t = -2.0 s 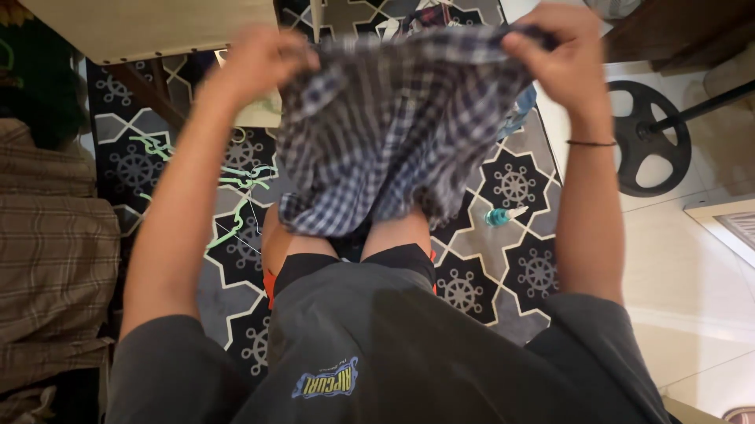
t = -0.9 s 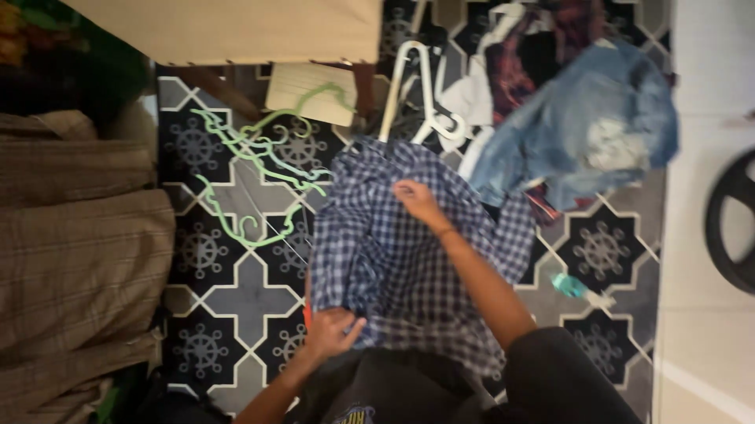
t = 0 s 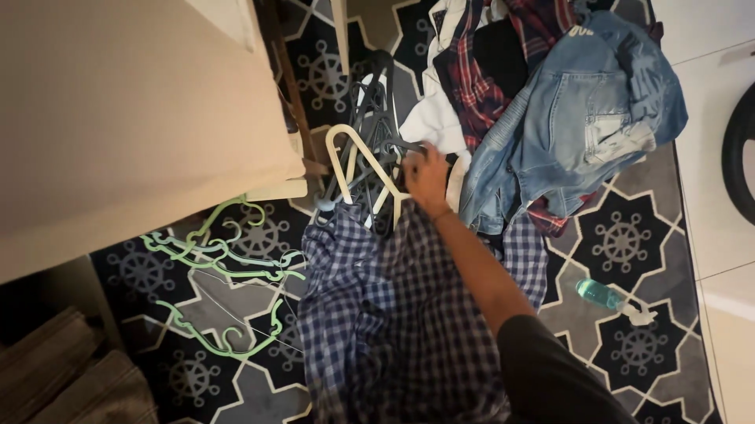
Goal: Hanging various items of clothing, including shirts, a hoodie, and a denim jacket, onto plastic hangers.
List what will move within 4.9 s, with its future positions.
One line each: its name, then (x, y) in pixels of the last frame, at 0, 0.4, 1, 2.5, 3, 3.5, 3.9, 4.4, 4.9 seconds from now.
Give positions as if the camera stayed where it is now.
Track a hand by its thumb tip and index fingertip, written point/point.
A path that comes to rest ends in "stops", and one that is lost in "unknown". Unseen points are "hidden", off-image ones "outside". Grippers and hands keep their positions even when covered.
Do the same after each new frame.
blue checked shirt: (414, 330) (408, 317) (454, 370) outside outside outside outside outside outside
thick black plastic hanger: (380, 130) (390, 132) (553, 238) outside outside outside outside outside outside
right hand: (399, 166)/(406, 163) (411, 158)/(418, 155) (568, 235)/(575, 230) outside outside outside outside outside outside

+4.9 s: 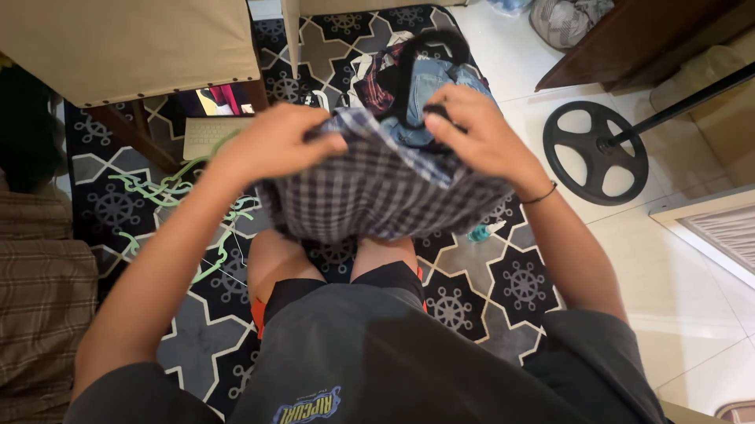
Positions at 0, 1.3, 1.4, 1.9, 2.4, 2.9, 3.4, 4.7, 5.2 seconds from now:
blue checked shirt: (372, 186) (390, 106) (388, 101) (322, 135) (242, 175) (56, 200) outside (80, 313) (80, 313)
thick black plastic hanger: (403, 106) hidden hidden hidden hidden outside hidden hidden hidden
left hand: (343, 145)/(313, 137) (266, 29)/(248, 8) (273, 29)/outside (276, 10)/outside (70, 123)/outside outside unknown

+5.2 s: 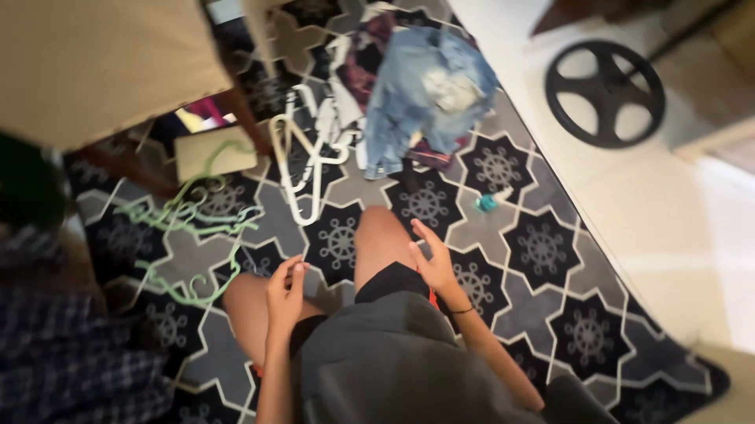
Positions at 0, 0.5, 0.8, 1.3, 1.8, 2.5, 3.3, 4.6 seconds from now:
light blue denim jacket: (431, 94) (431, 94) (433, 74) (410, 103) (390, 172) (373, 206) (376, 189) (378, 195)
left hand: (299, 267)/(301, 258) (344, 202)/(348, 198) (353, 174)/(356, 173) (379, 137)/(363, 132) (333, 188)/(334, 195) (316, 192)/(300, 191) (357, 220)/(352, 212) (363, 235)/(365, 224)
right hand: (410, 245)/(414, 221) (429, 141)/(430, 138) (418, 110)/(422, 121) (354, 226)/(357, 226) (403, 198)/(410, 192) (413, 185)/(415, 171) (439, 201)/(440, 199) (414, 225)/(419, 217)

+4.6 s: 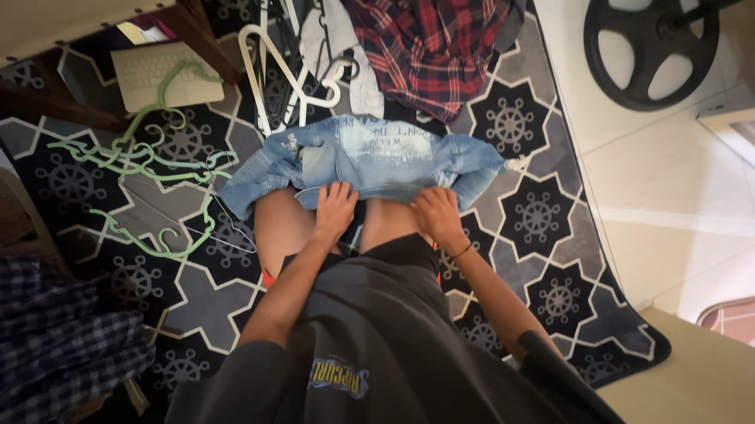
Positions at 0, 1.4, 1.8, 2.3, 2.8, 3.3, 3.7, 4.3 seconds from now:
light blue denim jacket: (372, 165) (374, 160) (353, 167) (330, 190) (326, 189) (370, 191) (379, 183) (405, 165)
white plastic hanger pair: (283, 82) (282, 12) (412, 138) (419, 225) (461, 229) (443, 213) (435, 209) (425, 96)
left hand: (351, 203)/(354, 191) (324, 182)/(322, 171) (320, 172)/(318, 167) (369, 180)/(362, 180) (392, 200)/(402, 188) (375, 192)/(385, 188) (363, 183)/(374, 176) (295, 87)/(302, 83)
right hand: (411, 206)/(417, 197) (346, 66)/(354, 63) (481, 123)/(491, 114) (447, 198)/(453, 198) (506, 205)/(503, 202) (510, 194)/(479, 191) (428, 218)/(441, 200) (613, 110)/(615, 87)

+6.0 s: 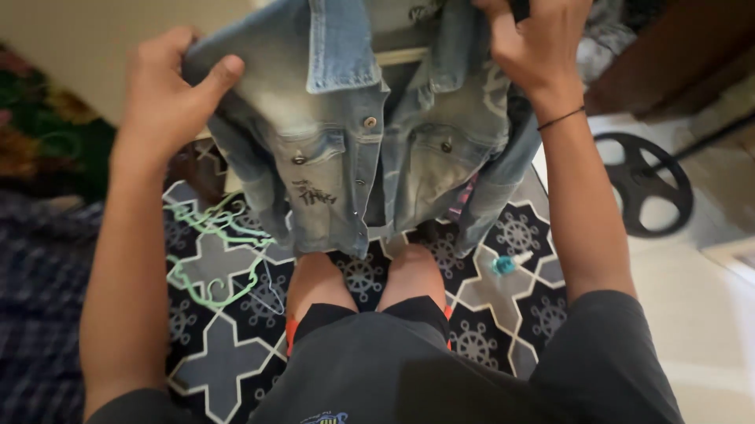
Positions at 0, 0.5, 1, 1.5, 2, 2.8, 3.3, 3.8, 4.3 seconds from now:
light blue denim jacket: (377, 130) (208, 183) outside outside (72, 298) stops
white plastic hanger pair: (399, 53) (209, 78) outside outside outside hidden hidden hidden hidden
red plaid shirt: (462, 198) (462, 198) (462, 198) (462, 198) (462, 198) (462, 198) (462, 198) (467, 58) (475, 45)
left hand: (237, 72)/(204, 65) outside outside outside outside (322, 288)/(322, 273) (356, 225)/(356, 216) (378, 220)/(377, 213) (435, 198)/(440, 179)

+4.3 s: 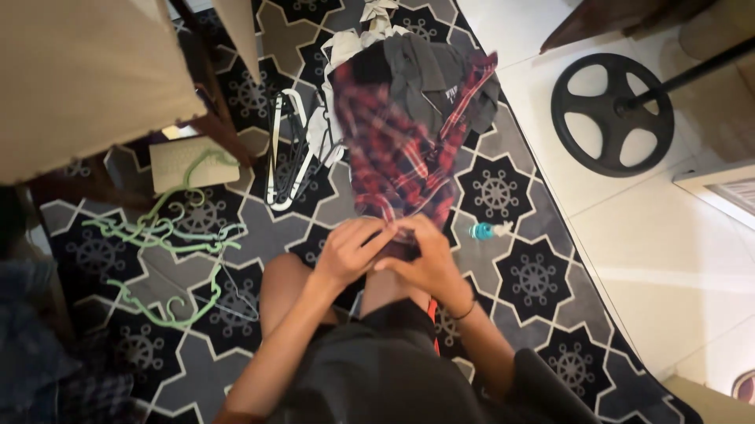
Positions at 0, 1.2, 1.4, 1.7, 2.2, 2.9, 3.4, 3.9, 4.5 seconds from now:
red plaid shirt: (401, 165) (370, 205) (382, 238) (370, 254) (359, 259) (350, 235) (363, 224) (355, 228) (361, 237)
thin black plastic hanger: (324, 141) (324, 141) (324, 141) (324, 141) (324, 141) (323, 135) (391, 203) (412, 262) (424, 278)
left hand: (387, 246)/(390, 228) (262, 288)/(258, 277) (310, 303)/(302, 290) (314, 306)/(309, 297) (299, 286)/(296, 280) (294, 201)/(292, 196) (302, 215)/(291, 204) (373, 268)/(371, 255) (366, 285)/(366, 273)
right hand: (388, 243)/(395, 226) (445, 256)/(438, 243) (423, 271)/(417, 257) (389, 314)/(384, 290) (326, 189)/(324, 192) (338, 149)/(337, 144) (418, 206)/(416, 208) (420, 275)/(421, 270) (425, 289)/(424, 284)

